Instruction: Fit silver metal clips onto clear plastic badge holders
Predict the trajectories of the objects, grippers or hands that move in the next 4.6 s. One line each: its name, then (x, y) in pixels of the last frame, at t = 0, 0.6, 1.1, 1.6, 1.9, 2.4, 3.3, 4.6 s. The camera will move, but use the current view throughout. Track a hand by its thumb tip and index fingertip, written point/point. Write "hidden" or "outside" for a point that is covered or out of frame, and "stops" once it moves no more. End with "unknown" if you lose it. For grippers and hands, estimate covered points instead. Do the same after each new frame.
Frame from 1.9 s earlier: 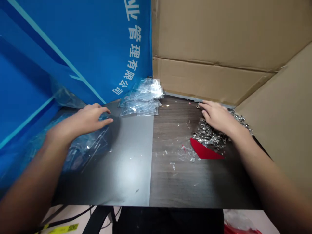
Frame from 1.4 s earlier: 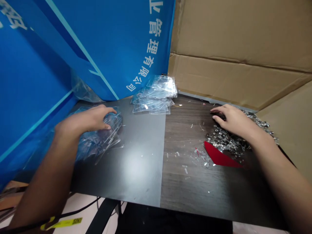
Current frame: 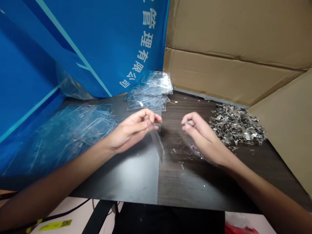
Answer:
clear plastic badge holder: (156, 140) (163, 137) (164, 141) (160, 141) (156, 142) (160, 142) (163, 144) (159, 144)
silver metal clip: (186, 124) (182, 136) (180, 142) (180, 136) (181, 142) (175, 142) (171, 144) (173, 144)
left hand: (157, 122)/(151, 123) (153, 122)/(155, 119) (166, 141)/(165, 124) (158, 142)/(161, 132) (156, 139)/(166, 131) (163, 139)/(162, 131) (167, 143)/(162, 136) (167, 142)/(157, 134)
right hand: (184, 125)/(181, 125) (170, 138)/(175, 143) (168, 143)/(171, 145) (172, 135)/(166, 142) (176, 130)/(171, 143) (167, 146)/(164, 146) (165, 152)/(169, 146) (168, 148)/(171, 145)

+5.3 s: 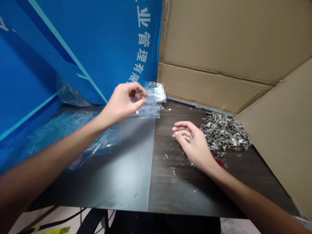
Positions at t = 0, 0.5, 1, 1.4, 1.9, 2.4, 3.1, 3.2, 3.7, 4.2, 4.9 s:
clear plastic badge holder: (145, 95) (156, 91) stops
clear plastic badge holder: hidden hidden hidden hidden (102, 130) (105, 131) (156, 156) (156, 159) (158, 147) (156, 152) (156, 152)
silver metal clip: hidden hidden hidden hidden (216, 115) (220, 110) (200, 127) (196, 130) (174, 148) (170, 156) (169, 155)
left hand: (148, 100)/(146, 98) (159, 92)/(155, 88) (145, 103)/(146, 90) (114, 122)/(111, 115) (109, 135)/(108, 119) (107, 134)/(110, 122) (162, 141)/(154, 146) (163, 144)/(156, 151) (155, 142)/(153, 125) (161, 152)/(157, 139) (160, 150)/(163, 135)
right hand: (173, 133)/(175, 127) (181, 129)/(177, 129) (211, 114)/(210, 110) (215, 115)/(212, 114) (217, 116)/(213, 115) (219, 111)/(218, 109) (181, 133)/(184, 132) (169, 144)/(172, 146) (162, 148)/(164, 154) (164, 147)/(163, 151) (162, 156)/(161, 164)

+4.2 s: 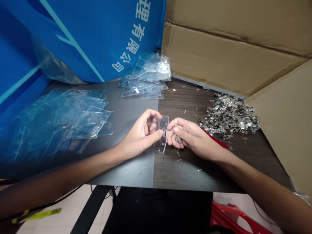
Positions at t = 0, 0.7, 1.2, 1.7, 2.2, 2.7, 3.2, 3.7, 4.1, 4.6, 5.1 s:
clear plastic badge holder: (160, 133) (160, 133) (162, 134) (158, 131) (158, 130) (157, 129) (154, 121) (147, 32) (157, 63) stops
silver metal clip: (176, 137) (175, 136) (172, 136) (174, 133) (174, 133) (174, 133) (171, 125) (158, 41) hidden hidden hidden
left hand: (165, 133)/(161, 120) (165, 132)/(168, 115) (165, 132)/(168, 118) (166, 131)/(164, 114) (166, 131)/(163, 115) (166, 131)/(163, 115) (161, 111)/(155, 112) (149, 25)/(145, 25) (156, 57)/(155, 54) (154, 68)/(150, 60) (106, 116)/(103, 107)
right hand: (169, 128)/(168, 132) (167, 138)/(166, 145) (166, 138)/(168, 144) (168, 140)/(168, 144) (168, 138)/(168, 143) (168, 133)/(168, 143) (169, 128)/(164, 127) (172, 123)/(169, 112) (173, 123)/(168, 116) (207, 103)/(207, 97) (211, 107)/(210, 107)

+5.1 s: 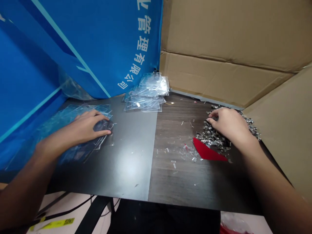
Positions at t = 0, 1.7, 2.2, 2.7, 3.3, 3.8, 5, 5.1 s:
clear plastic badge holder: hidden hidden (91, 136) (163, 127) (161, 138) (165, 142) (162, 144) (161, 146)
silver metal clip: hidden (210, 113) (204, 115) (195, 123) (178, 138) (180, 138) (184, 136) (183, 138)
right hand: (210, 119)/(209, 119) (209, 111)/(208, 117) (205, 113)/(204, 116) (176, 127)/(179, 126) (172, 138)/(172, 140) stops

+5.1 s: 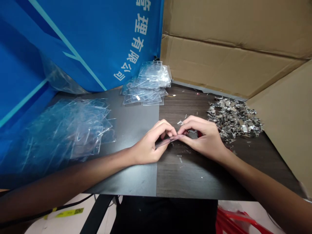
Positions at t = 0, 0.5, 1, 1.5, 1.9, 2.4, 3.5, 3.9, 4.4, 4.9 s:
clear plastic badge holder: (167, 141) (175, 128) (166, 137) (156, 136) (160, 136) (164, 137) stops
silver metal clip: (190, 132) (191, 121) (181, 127) (181, 125) (185, 128) (187, 131) (180, 135) (180, 136) stops
left hand: (171, 140)/(176, 139) (159, 144)/(176, 124) (168, 139)/(161, 124) (162, 135)/(170, 111) (166, 129)/(170, 120) (168, 130)/(166, 122) (168, 131)/(166, 122) (170, 132)/(166, 122) (171, 134)/(165, 124) (170, 133)/(164, 124)
right hand: (176, 134)/(179, 136) (188, 125)/(181, 129) (180, 136)/(171, 138) (180, 129)/(173, 123) (178, 131)/(178, 133) (178, 131)/(173, 135) (173, 138)/(170, 136) (172, 138)/(169, 140) (171, 141)/(171, 146) (171, 142)/(170, 143)

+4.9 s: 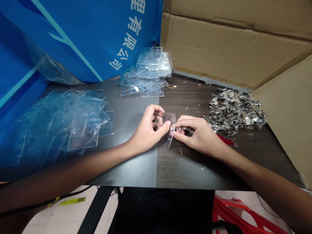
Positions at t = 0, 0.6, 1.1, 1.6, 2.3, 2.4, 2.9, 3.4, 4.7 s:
clear plastic badge holder: (167, 129) (164, 126) (162, 123) (162, 122) (166, 124) (163, 117) (148, 27) (155, 63) (155, 62)
silver metal clip: (179, 129) (177, 126) (178, 124) (178, 124) (181, 124) (180, 119) (155, 31) (156, 44) (156, 44)
left hand: (170, 124)/(163, 115) (167, 120)/(160, 112) (175, 125)/(161, 108) (171, 124)/(159, 110) (170, 121)/(161, 108) (166, 111)/(158, 105) (155, 35)/(146, 32) (157, 67)/(155, 55) (98, 134)/(104, 110)
right hand: (171, 134)/(170, 135) (173, 129)/(167, 129) (174, 128)/(171, 122) (173, 131)/(171, 124) (178, 126)/(184, 124) (178, 122)/(184, 114) (186, 108)/(187, 103) (203, 104)/(202, 99) (223, 98)/(215, 97)

